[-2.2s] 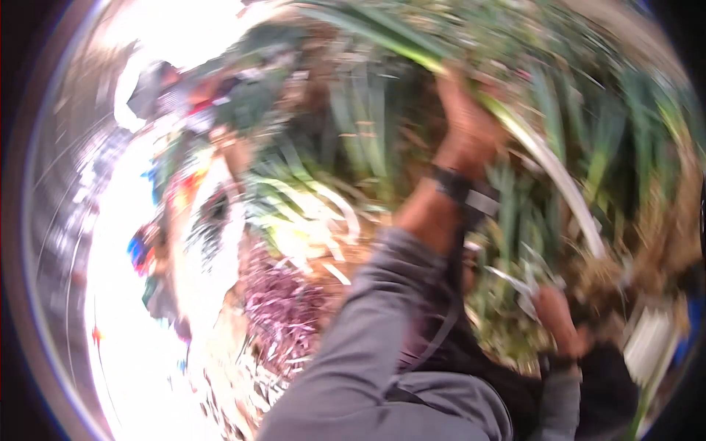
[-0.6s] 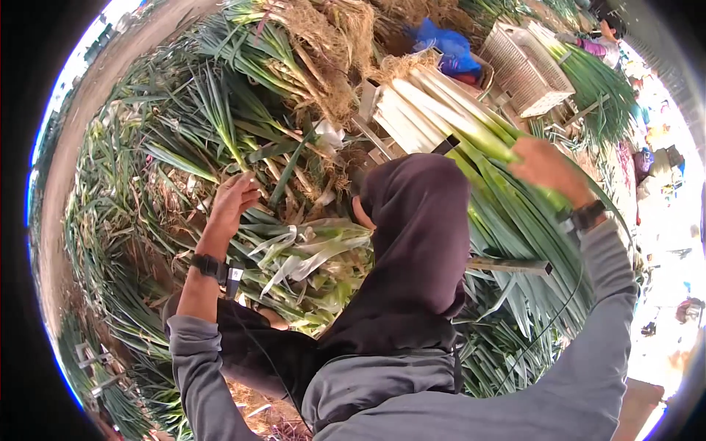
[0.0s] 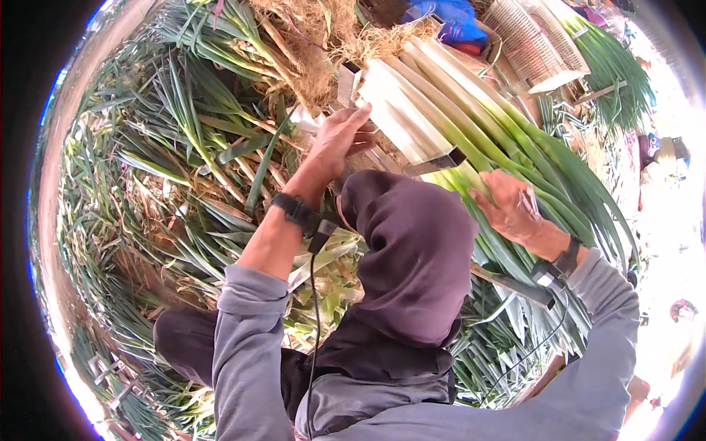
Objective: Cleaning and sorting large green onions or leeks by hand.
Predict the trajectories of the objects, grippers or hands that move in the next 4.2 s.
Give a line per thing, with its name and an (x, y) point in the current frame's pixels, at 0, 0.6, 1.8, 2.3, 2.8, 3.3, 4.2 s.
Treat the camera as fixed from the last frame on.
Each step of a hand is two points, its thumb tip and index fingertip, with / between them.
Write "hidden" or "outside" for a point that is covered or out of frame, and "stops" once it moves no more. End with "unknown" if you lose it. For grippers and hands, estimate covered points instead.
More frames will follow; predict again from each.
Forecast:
large green onion with thick stalk: hidden hidden (204, 347) (195, 335) (131, 326) (99, 328) (101, 301)
left hand: (366, 105)/(367, 118) (394, 100)/(373, 105) (218, 361)/(221, 362) (211, 343)/(216, 344) (130, 304)/(137, 305) (106, 317)/(112, 308) (101, 300)/(97, 276)
right hand: (477, 192)/(487, 182) (468, 194)/(473, 182) (235, 178)/(229, 162) (256, 193)/(242, 179) (151, 269)/(150, 258) (114, 359)/(125, 346) (130, 297)/(120, 279)

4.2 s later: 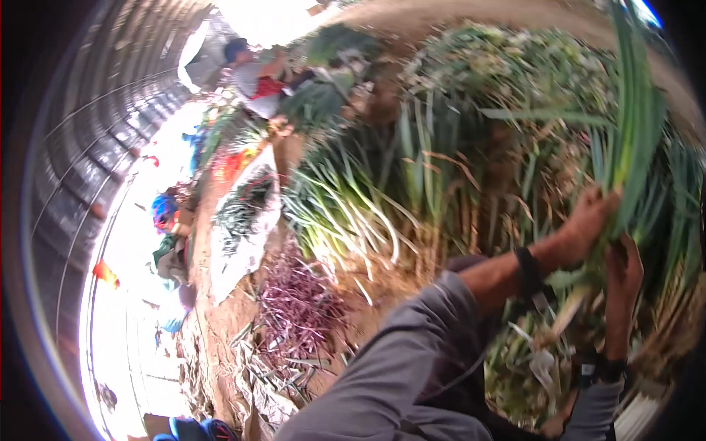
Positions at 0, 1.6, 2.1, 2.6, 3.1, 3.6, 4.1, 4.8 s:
large green onion with thick stalk: (613, 204) (612, 224) (597, 220) (593, 208) (605, 217) (593, 207) (620, 218) (573, 184)
left hand: (617, 209)/(615, 189) (616, 198)/(615, 208) (606, 174)/(607, 175) (609, 171)/(606, 163) (612, 176)/(617, 185) (599, 184)/(601, 186) (624, 190)/(622, 184) (577, 134)/(570, 125)
right hand: (609, 249)/(616, 231) (602, 260)/(611, 257) (593, 297)/(600, 294) (560, 334)/(569, 325) (594, 253)/(605, 241) (595, 257)/(597, 242) (612, 262)/(616, 249) (547, 346)/(553, 344)

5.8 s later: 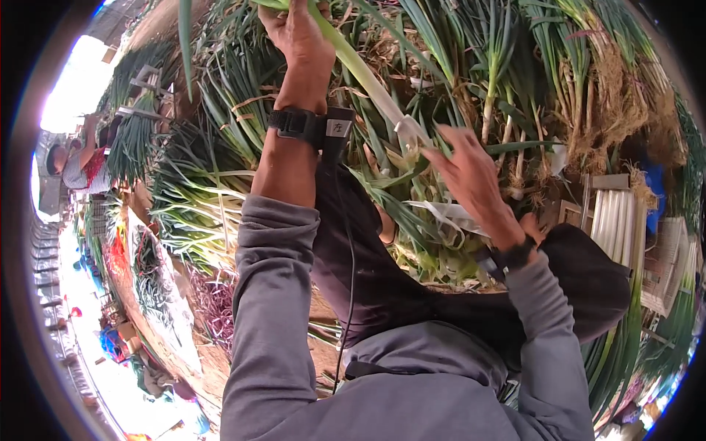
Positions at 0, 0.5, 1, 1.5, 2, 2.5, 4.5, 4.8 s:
large green onion with thick stalk: (343, 50) (347, 50) (359, 58) (351, 55) (317, 49) (319, 50) (351, 39) (373, 34)
left hand: outside outside outside (299, 1)/(280, 2) (265, 16)/(251, 22) (271, 9)/(260, 14) outside outside
right hand: (435, 149)/(444, 136) (406, 135)/(421, 127) (447, 199)/(452, 200) (439, 171)/(442, 178) (545, 171)/(530, 187) (453, 175)/(467, 132) (447, 150)/(451, 131) (436, 107)/(440, 97)

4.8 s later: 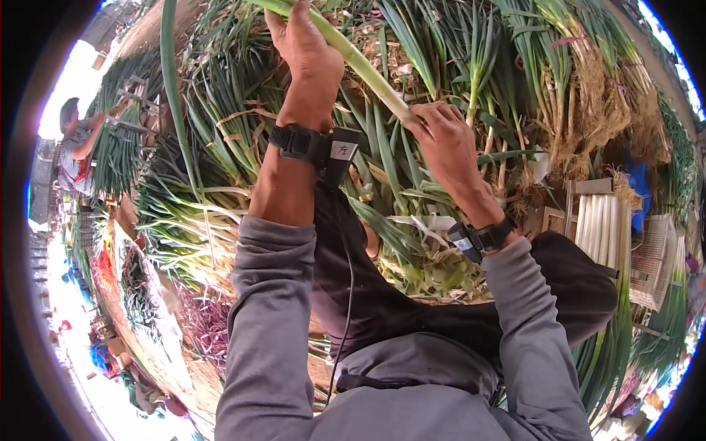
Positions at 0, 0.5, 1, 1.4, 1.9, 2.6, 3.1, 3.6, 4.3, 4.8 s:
large green onion with thick stalk: (349, 53) (339, 54) (318, 57) (330, 56) (348, 55) (360, 64) (355, 73) (355, 70) (357, 73) (354, 60)
left hand: outside (304, 7)/(276, 2) (274, 9)/(260, 7) (248, 20)/(282, 11) (276, 6)/(320, 3) (280, 1)/(340, 0) outside/(338, 5) (266, 6)/(326, 5) (297, 2)/(315, 8) (320, 5)/(299, 5)
right hand: (411, 124)/(415, 113) (414, 157)/(423, 158) (451, 190)/(454, 169) (396, 157)/(404, 146) (367, 121)/(375, 108) (413, 115)/(406, 107) (407, 138)/(408, 135) (411, 153)/(417, 145) (406, 154)/(418, 148) (410, 160)/(417, 157)

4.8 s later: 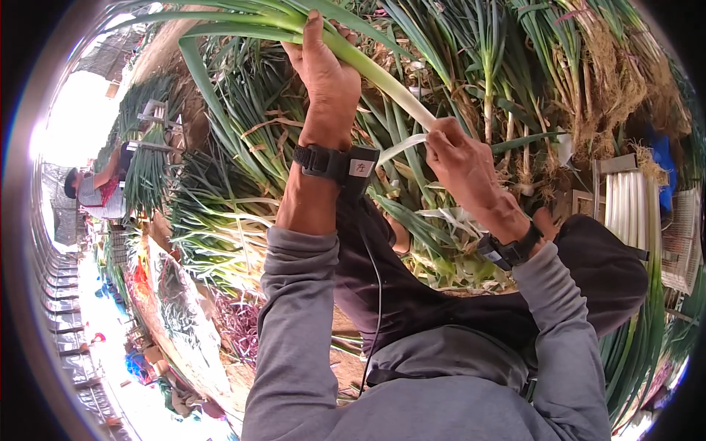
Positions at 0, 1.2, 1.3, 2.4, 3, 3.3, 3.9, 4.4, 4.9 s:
large green onion with thick stalk: (360, 62) (348, 66) (348, 66) (339, 65) (319, 61) (394, 42) hidden (667, 323) (656, 277)
left hand: (317, 15)/(298, 16) (287, 16)/(272, 19) (288, 16)/(273, 19) (259, 32)/(291, 23) (256, 47)/(274, 40) (350, 29)/(377, 22) (472, 87)/(477, 86) (462, 74)/(467, 78) (490, 93)/(487, 96)
right hand: (428, 152)/(435, 148) (455, 158)/(457, 151) (455, 158)/(457, 152) (474, 175)/(477, 156) (492, 197)/(493, 188) (481, 95)/(469, 91) unknown

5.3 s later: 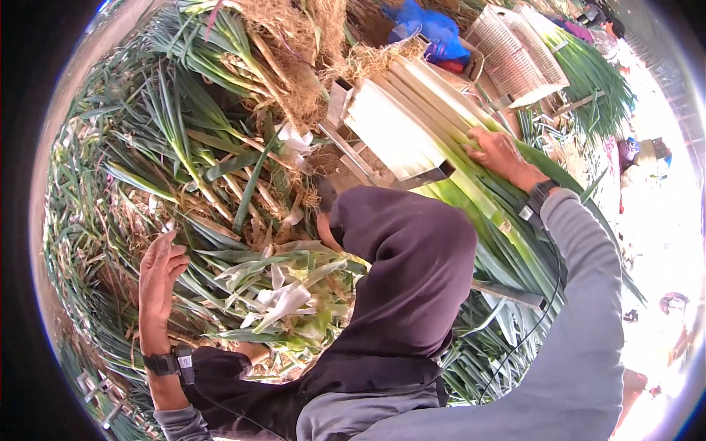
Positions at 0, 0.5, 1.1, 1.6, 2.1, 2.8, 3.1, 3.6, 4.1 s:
large green onion with thick stalk: (480, 135) (490, 121) hidden hidden hidden hidden hidden hidden hidden
large green onion with brown skin: hidden hidden (140, 368) (164, 321) (154, 313) (163, 307) (150, 311) (87, 279) (120, 258)
left hand: (164, 243)/(173, 233) (128, 239)/(141, 213) (116, 397)/(117, 390) (201, 330)/(203, 339) (194, 324)/(196, 328) (187, 329)/(193, 321) (133, 323)/(141, 309) (60, 324)/(62, 306) (72, 304)/(69, 282)
right hand: (469, 148)/(476, 137) (486, 128)/(479, 110) (257, 263)/(236, 263) (268, 239)/(250, 229) (257, 269)/(254, 257) (177, 314)/(188, 318) (183, 339)/(168, 330) (215, 327)/(201, 309) (119, 299)/(115, 282)

